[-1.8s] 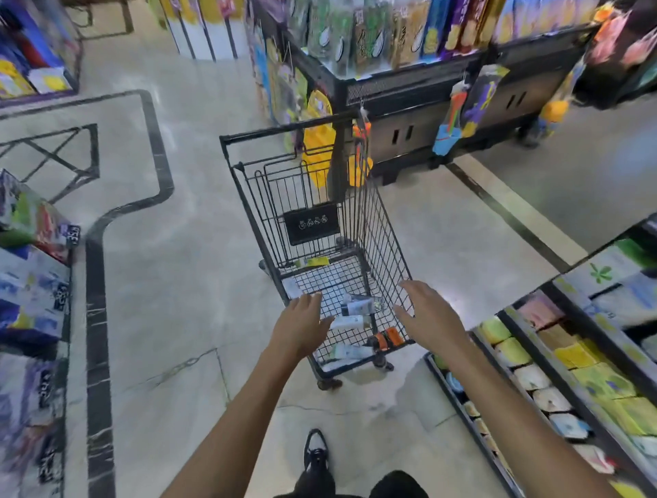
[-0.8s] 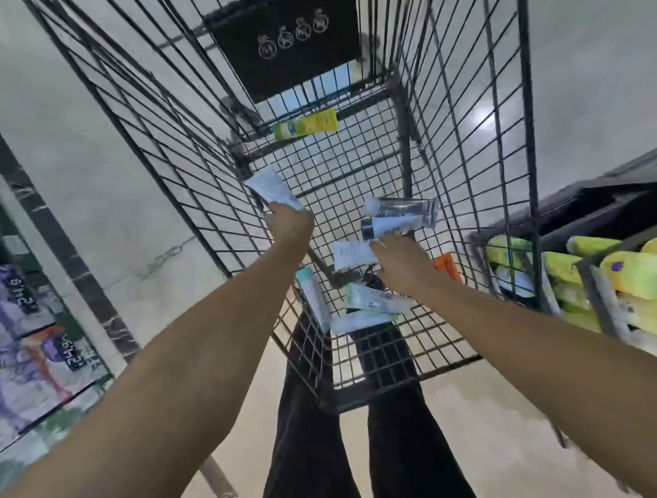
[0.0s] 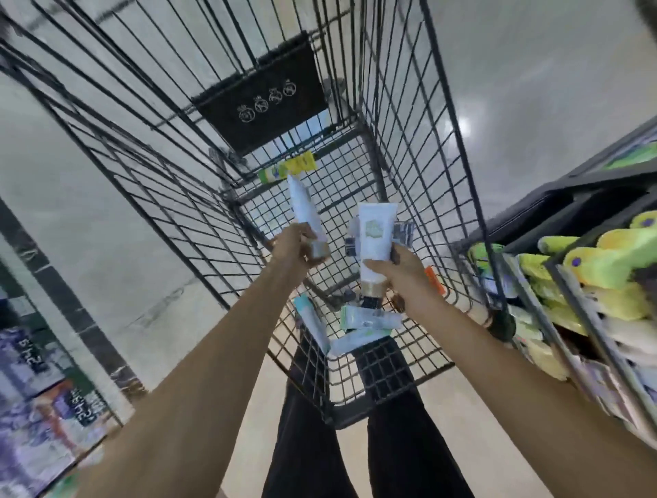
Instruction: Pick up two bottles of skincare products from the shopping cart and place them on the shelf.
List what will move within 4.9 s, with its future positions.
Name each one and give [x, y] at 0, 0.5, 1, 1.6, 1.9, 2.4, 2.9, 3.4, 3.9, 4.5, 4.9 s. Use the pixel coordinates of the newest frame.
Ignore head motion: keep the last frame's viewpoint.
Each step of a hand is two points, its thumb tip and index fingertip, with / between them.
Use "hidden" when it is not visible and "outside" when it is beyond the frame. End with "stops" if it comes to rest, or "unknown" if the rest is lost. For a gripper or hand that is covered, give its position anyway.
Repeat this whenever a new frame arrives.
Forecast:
white tube with gold square: [306, 214] [471, 445] hidden hidden hidden hidden hidden hidden hidden hidden hidden
white tube with gold square: [376, 244] [573, 375] hidden hidden hidden hidden hidden hidden hidden hidden hidden
left hand: [314, 239]/[313, 233] [439, 374]/[437, 280] unknown
right hand: [365, 262]/[372, 244] [491, 422]/[533, 334] unknown

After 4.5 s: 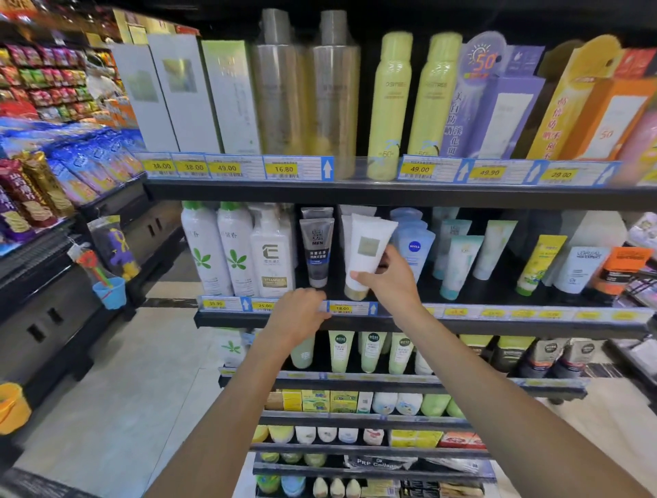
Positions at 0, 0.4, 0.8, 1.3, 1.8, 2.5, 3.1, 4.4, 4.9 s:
left hand: [331, 311]/[322, 305] [331, 310]/[322, 305] [331, 307]/[325, 303] [331, 308]/[324, 303] [331, 310]/[324, 304] [257, 402]/[236, 375] outside outside outside
right hand: [353, 275]/[368, 250] [349, 285]/[363, 263] [350, 284]/[365, 263] [352, 281]/[368, 264] [352, 285]/[369, 268] [317, 373]/[323, 329] outside outside outside

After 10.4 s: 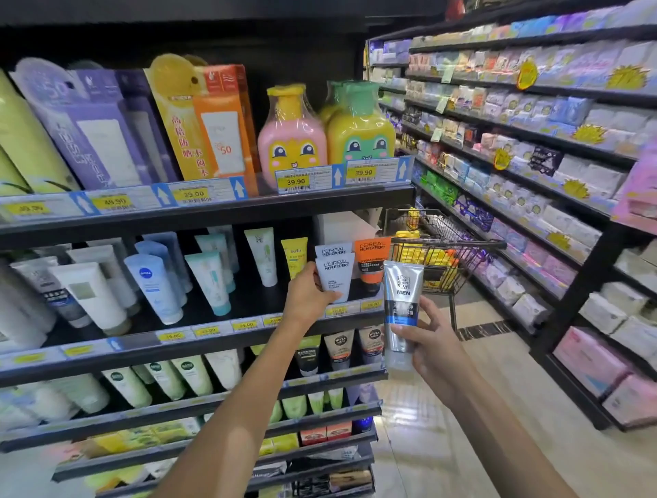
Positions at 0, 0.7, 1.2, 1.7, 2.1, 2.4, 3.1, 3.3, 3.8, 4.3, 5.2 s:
silver men's face wash tube: [401, 313] [346, 311] [142, 358] outside outside [0, 303] [25, 310] [24, 311] [31, 308] [20, 312] [20, 312]
left hand: [339, 299]/[326, 275] [269, 313]/[253, 296] [59, 397]/[54, 381] outside outside outside outside outside outside outside outside
right hand: [390, 334]/[399, 296] [333, 332]/[349, 289] [125, 386]/[150, 334] outside/[6, 347] outside/[6, 309] outside/[11, 289] [15, 334]/[36, 306] [6, 343]/[40, 316] [17, 339]/[46, 314] [1, 346]/[46, 312] outside

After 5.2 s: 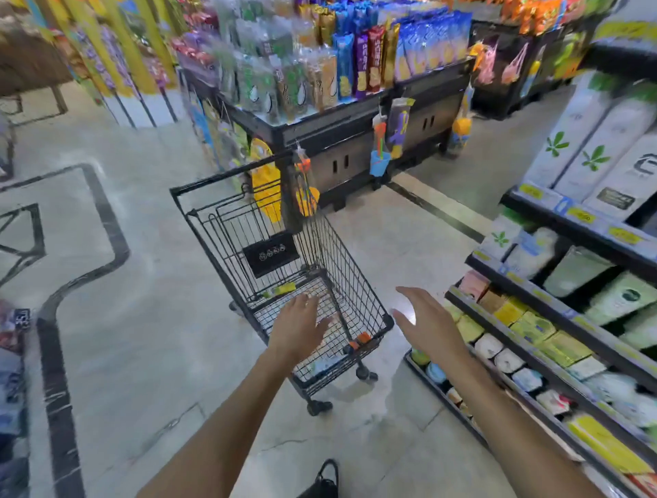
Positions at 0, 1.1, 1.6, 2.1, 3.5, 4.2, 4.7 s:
orange L'Oreal tube: [358, 342] [358, 342] [350, 348] [348, 321] [500, 319] outside outside
pale green and white tube: hidden [332, 349] [338, 357] [317, 316] [411, 264] outside outside
left hand: [331, 315]/[315, 296] [321, 357]/[322, 343] [337, 364]/[339, 356] [322, 322]/[319, 315] [395, 251]/[403, 247] outside outside
right hand: [395, 310]/[398, 290] [354, 334]/[348, 330] [356, 347]/[346, 340] [335, 318]/[343, 316] [511, 299]/[507, 302] outside outside

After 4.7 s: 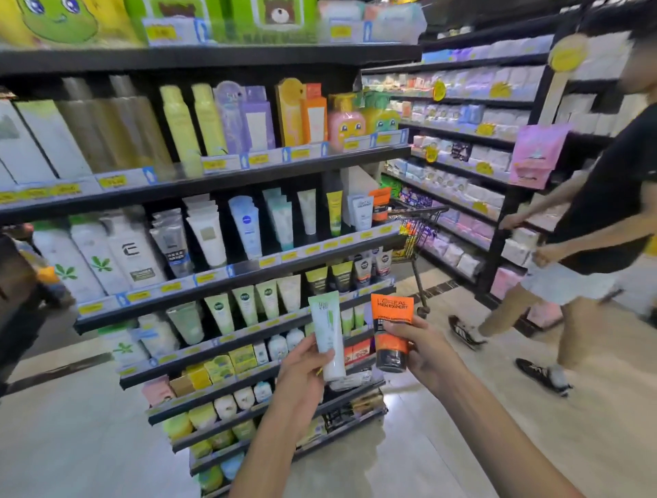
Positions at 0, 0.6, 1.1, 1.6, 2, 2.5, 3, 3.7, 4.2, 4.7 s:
orange L'Oreal tube: [391, 332] [410, 268] [414, 235] [396, 194] [386, 202] [384, 208] stops
pale green and white tube: [328, 335] [365, 268] [372, 245] [375, 241] [366, 240] [360, 244] [330, 231] [313, 218] stops
left hand: [335, 359]/[331, 334] [373, 284]/[367, 266] [383, 257]/[373, 245] [387, 253]/[374, 239] [378, 251]/[364, 239] [371, 258]/[359, 243] [340, 234]/[329, 229] [321, 227]/[312, 224] [317, 223]/[306, 220] [317, 224]/[307, 222]
right hand: [382, 330]/[383, 316] [402, 268]/[403, 257] [410, 234]/[408, 226] [394, 195]/[393, 185] [385, 206]/[384, 198] [384, 211]/[387, 199] [359, 232]/[354, 223] [351, 244]/[337, 238] stops

